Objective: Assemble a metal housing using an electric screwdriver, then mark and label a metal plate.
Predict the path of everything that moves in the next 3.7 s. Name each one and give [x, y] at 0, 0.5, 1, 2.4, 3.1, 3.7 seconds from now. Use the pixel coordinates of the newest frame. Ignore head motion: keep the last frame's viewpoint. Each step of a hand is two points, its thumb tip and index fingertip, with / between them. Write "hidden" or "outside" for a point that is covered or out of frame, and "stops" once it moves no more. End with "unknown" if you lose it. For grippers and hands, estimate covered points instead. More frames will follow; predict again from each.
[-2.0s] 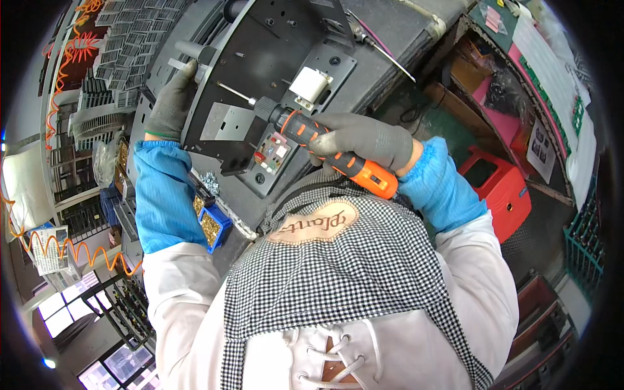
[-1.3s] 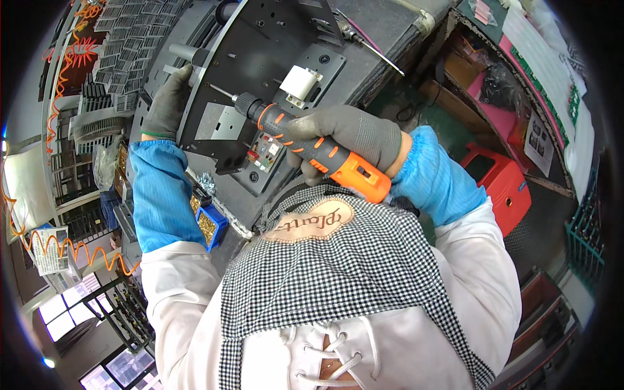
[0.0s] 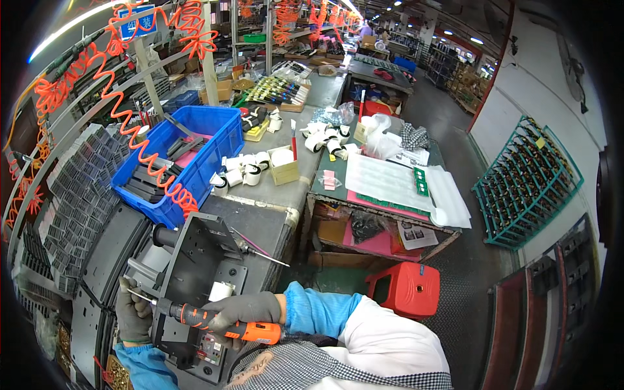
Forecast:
orange and black electric screwdriver: [219, 322] [227, 325] [234, 332] [238, 314] [232, 315] [288, 300]
small brass screw: hidden hidden hidden hidden [142, 287] [213, 262]
left hand: [120, 278]/[132, 284] [122, 275]/[136, 285] [133, 274]/[142, 281] [143, 271]/[158, 278] [129, 279]/[150, 281] [154, 303]/[163, 310]
right hand: [214, 327]/[207, 330] [217, 330]/[213, 332] [224, 332]/[222, 339] [238, 313]/[231, 319] [228, 302]/[226, 322] [299, 298]/[281, 307]

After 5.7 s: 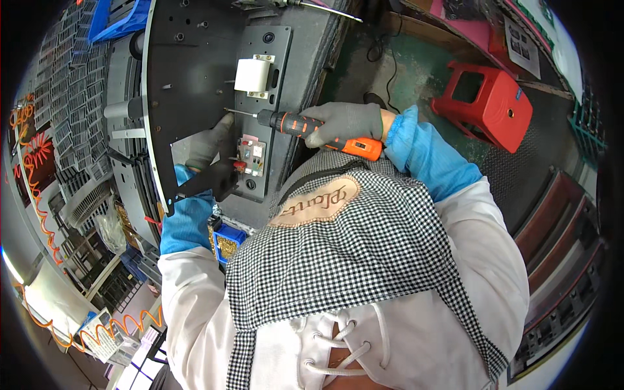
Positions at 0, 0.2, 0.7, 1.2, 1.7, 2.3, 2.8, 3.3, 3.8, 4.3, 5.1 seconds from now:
orange and black electric screwdriver: [320, 132] [322, 118] [315, 115] [309, 114] [286, 126] [281, 130] [291, 130] outside outside hidden hidden
left hand: [230, 117]/[227, 113] [232, 119]/[229, 112] [231, 123]/[231, 121] [200, 130]/[203, 127] [172, 131]/[169, 146] [172, 131]/[164, 150] [171, 133]/[162, 148] [170, 150]/[160, 155] [177, 159]/[165, 155] [209, 245]/[209, 240] [211, 216]/[211, 221]
right hand: [313, 144]/[304, 134] [318, 130]/[309, 125] [314, 129]/[304, 125] [324, 131]/[293, 108] [295, 143]/[264, 117] [263, 137]/[266, 139] [267, 137]/[264, 138] outside outside unknown

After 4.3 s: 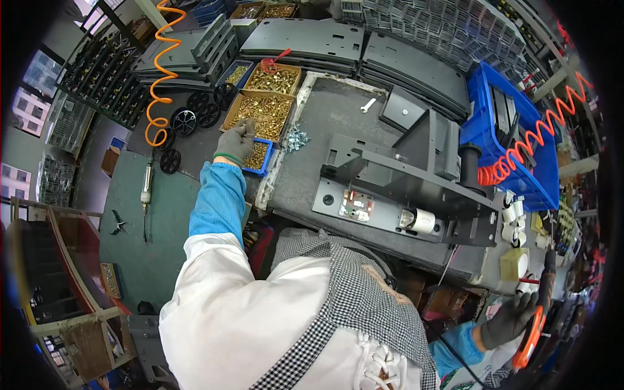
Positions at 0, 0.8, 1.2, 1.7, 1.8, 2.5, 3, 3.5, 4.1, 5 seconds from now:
orange and black electric screwdriver: [538, 310] outside [508, 346] [483, 275] [479, 270] [491, 263] stops
silver pneumatic screwdriver with coiled hose: [455, 224] [455, 224] [455, 224] [455, 224] [455, 224] [460, 211] [534, 237] [526, 288] [518, 271] [483, 247]
small brass screw: hidden hidden hidden hidden hidden hidden [408, 236] [434, 259] [420, 253] hidden
left hand: [248, 120]/[250, 118] [275, 125]/[267, 121] [267, 113]/[267, 116] [229, 102]/[235, 99] [226, 105]/[231, 100] [264, 181]/[270, 176] [404, 231]/[408, 239] [435, 247]/[434, 261] [416, 244]/[418, 255] [432, 168]/[426, 145]
right hand: [529, 316]/[540, 300] outside [500, 339]/[518, 337] [477, 277]/[480, 266] [476, 272]/[478, 263] [450, 220]/[463, 206] [526, 243]/[533, 229] [538, 297]/[548, 264] [527, 271]/[533, 246] [467, 227]/[491, 215]

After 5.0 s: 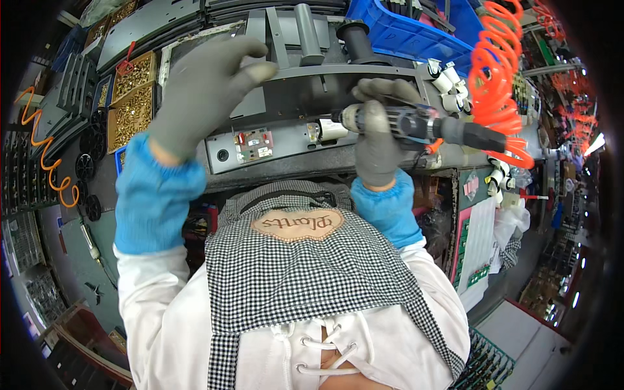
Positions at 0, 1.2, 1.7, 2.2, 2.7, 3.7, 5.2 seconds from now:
silver pneumatic screwdriver with coiled hose: [405, 123] [323, 91] [417, 122] [554, 91] [483, 0] outside [208, 13]
left hand: [269, 64]/[259, 44] [260, 97]/[260, 79] [188, 42]/[208, 34] [197, 60]/[217, 63] [196, 56]/[217, 65] [211, 48]/[226, 51] [275, 85]/[278, 73]
right hand: [367, 108]/[395, 79] [291, 91]/[326, 66] [331, 113]/[385, 66] [438, 36]/[518, 42] outside outside [235, 32]/[245, 4]

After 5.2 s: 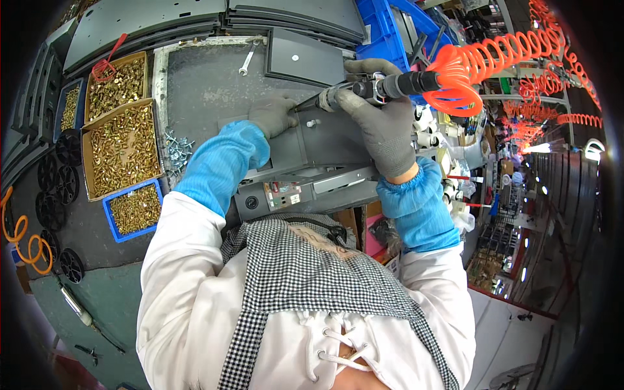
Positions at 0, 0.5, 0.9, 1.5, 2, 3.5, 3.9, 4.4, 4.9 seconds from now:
silver pneumatic screwdriver with coiled hose: [363, 91] [367, 74] [359, 74] [439, 115] [453, 154] [489, 203] [467, 200] [477, 224] [431, 207]
left hand: [295, 123]/[294, 107] [292, 120]/[294, 108] [293, 118]/[296, 107] [286, 101]/[287, 95] [273, 100]/[286, 106] [411, 219]/[427, 188] [429, 222]/[445, 204] [440, 235]/[454, 207] [339, 174]/[330, 142]
right hand: [339, 97]/[355, 66] [352, 76]/[360, 61] [342, 80]/[348, 67] [453, 115]/[473, 93] [474, 164]/[487, 129] [495, 260]/[524, 224] [467, 232]/[473, 226] [473, 245]/[485, 192] [420, 199]/[444, 181]

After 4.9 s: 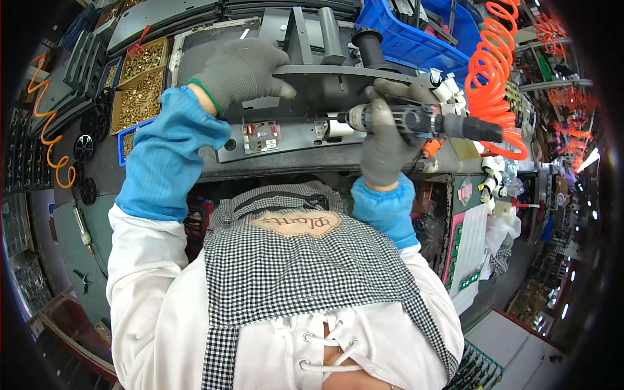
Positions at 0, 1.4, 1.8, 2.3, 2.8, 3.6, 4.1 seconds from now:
silver pneumatic screwdriver with coiled hose: [400, 120] [365, 97] [363, 92] [355, 86] [362, 97] [366, 92] [353, 92]
left hand: [284, 93]/[278, 68] [283, 82]/[279, 71] [281, 84]/[277, 72] [306, 83]/[308, 52] [382, 103]/[384, 78] [371, 101]/[383, 74] [245, 27]/[259, 23]
right hand: [375, 104]/[412, 84] [322, 93]/[350, 80] [318, 92]/[377, 77] [331, 97]/[368, 75] [340, 115]/[373, 93] [323, 107]/[343, 84] [328, 82]/[368, 61]

